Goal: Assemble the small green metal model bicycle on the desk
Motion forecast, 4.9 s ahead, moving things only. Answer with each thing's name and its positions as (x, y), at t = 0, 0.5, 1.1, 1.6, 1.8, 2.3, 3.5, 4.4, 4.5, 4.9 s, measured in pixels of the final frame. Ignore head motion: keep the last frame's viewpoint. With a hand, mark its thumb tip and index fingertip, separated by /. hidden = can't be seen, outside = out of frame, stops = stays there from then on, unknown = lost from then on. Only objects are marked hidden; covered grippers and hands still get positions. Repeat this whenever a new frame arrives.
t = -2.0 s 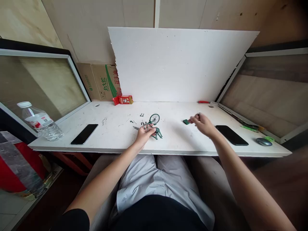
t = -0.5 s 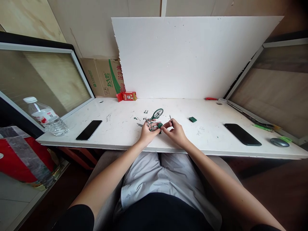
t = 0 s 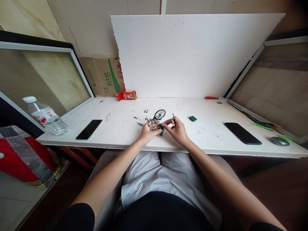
green metal model bicycle: (156, 123) (152, 120) (132, 109) (119, 108) (121, 109) (122, 107) (139, 112) (140, 112) (142, 112) (149, 114)
small black screwdriver: (173, 117) (173, 117) (174, 125) stops
left hand: (163, 130)/(159, 122) (161, 126)/(157, 121) (140, 114)/(136, 110) (127, 112)/(123, 108) (127, 113)/(123, 108) (128, 112)/(124, 106) (143, 119)/(142, 113) (146, 118)/(143, 112) (148, 118)/(146, 112) (153, 121)/(154, 113)
right hand: (163, 124)/(172, 125) (168, 121)/(168, 124) (173, 124)/(172, 124) (161, 120)/(161, 121) (147, 120)/(145, 120) (141, 119)/(141, 122) (148, 116)/(147, 119) (150, 124)/(149, 125) (152, 123)/(151, 125) (156, 121)/(154, 123)

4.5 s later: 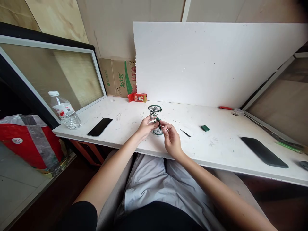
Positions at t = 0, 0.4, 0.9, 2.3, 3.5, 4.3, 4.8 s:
green metal model bicycle: (155, 116) (162, 119) (165, 121) (165, 127) (164, 135) (161, 130) (139, 120)
left hand: (160, 123)/(158, 116) (165, 126)/(166, 119) (165, 122)/(166, 121) (162, 121)/(165, 123) (163, 128)/(163, 132) (161, 130)/(162, 129) (139, 116)/(140, 118)
right hand: (165, 129)/(162, 131) (169, 127)/(166, 129) (172, 126)/(170, 127) (168, 131)/(163, 127) (170, 132)/(166, 132) (177, 121)/(174, 122) (171, 125)/(170, 126)

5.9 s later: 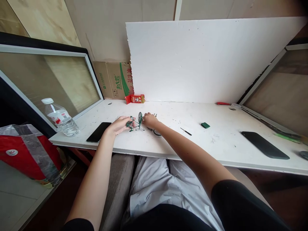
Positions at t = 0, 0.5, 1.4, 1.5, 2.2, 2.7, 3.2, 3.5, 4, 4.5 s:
green metal model bicycle: (135, 123) (142, 123) (167, 129) (167, 130) (164, 127) (166, 125) (165, 125) (146, 121) (147, 122) (151, 124)
left hand: (134, 120)/(134, 121) (140, 121)/(140, 122) (167, 131)/(168, 132) (167, 131)/(168, 133) (167, 127)/(166, 129) (167, 130)/(168, 125) (166, 129)/(167, 124) (145, 118)/(145, 118) (146, 120)/(146, 119) (150, 122)/(150, 122)
right hand: (142, 121)/(143, 122) (160, 111)/(156, 114) (170, 128)/(165, 127) (170, 128)/(165, 128) (168, 131)/(164, 128) (170, 129)/(165, 127) (169, 131)/(165, 125) (178, 121)/(173, 119) (170, 126)/(171, 127) (172, 125)/(172, 127)

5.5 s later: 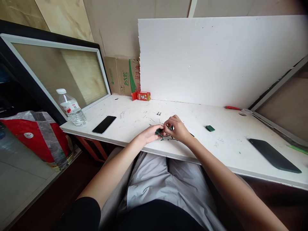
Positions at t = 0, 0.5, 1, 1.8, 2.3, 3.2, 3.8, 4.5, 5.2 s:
green metal model bicycle: (163, 132) (157, 123) (148, 118) (162, 122) (170, 126) stops
left hand: (165, 129)/(164, 129) (156, 120)/(156, 120) (147, 115)/(146, 113) (162, 119)/(162, 118) (175, 126)/(174, 126) (174, 124)/(175, 128) stops
right hand: (165, 126)/(165, 128) (175, 116)/(174, 117) (172, 134)/(169, 135) (178, 120)/(175, 123) (176, 125)/(172, 126) stops

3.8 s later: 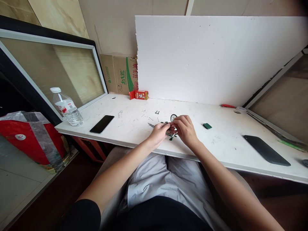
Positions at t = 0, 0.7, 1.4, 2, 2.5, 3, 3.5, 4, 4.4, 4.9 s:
small black screwdriver: hidden hidden hidden hidden hidden hidden hidden (187, 130) (188, 127) (181, 121)
left hand: (173, 123)/(173, 127) (173, 124)/(172, 127) (174, 124)/(174, 127) (172, 125)/(174, 128) (172, 125)/(170, 128) (169, 125)/(168, 127) (171, 127)/(172, 127) (164, 124)/(163, 124) (163, 125)/(163, 123) (169, 126)/(171, 126)
right hand: (176, 123)/(170, 125) (176, 125)/(170, 124) (176, 122)/(172, 126) (174, 125)/(171, 126) (171, 125)/(170, 128) (174, 129)/(167, 129) (174, 127)/(169, 126) (187, 133)/(190, 134) (190, 128)/(191, 131) (183, 117)/(182, 118)

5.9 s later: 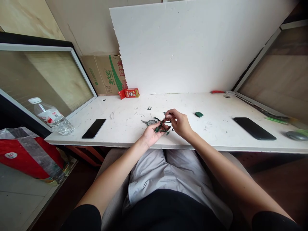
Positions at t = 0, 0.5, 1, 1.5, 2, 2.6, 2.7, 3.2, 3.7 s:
green metal model bicycle: (163, 126) (163, 126) (163, 126) (160, 121) (153, 114) stops
left hand: (161, 122)/(162, 120) (161, 122)/(161, 119) (160, 122)/(161, 120) (158, 120)/(159, 119) (154, 117)/(154, 113) stops
right hand: (168, 114)/(167, 116) (168, 115)/(166, 117) (168, 115)/(166, 118) (165, 119)/(167, 122) (164, 120)/(166, 124) (164, 119)/(168, 125) (165, 117)/(170, 126) (164, 118)/(166, 126) (166, 118)/(165, 120)

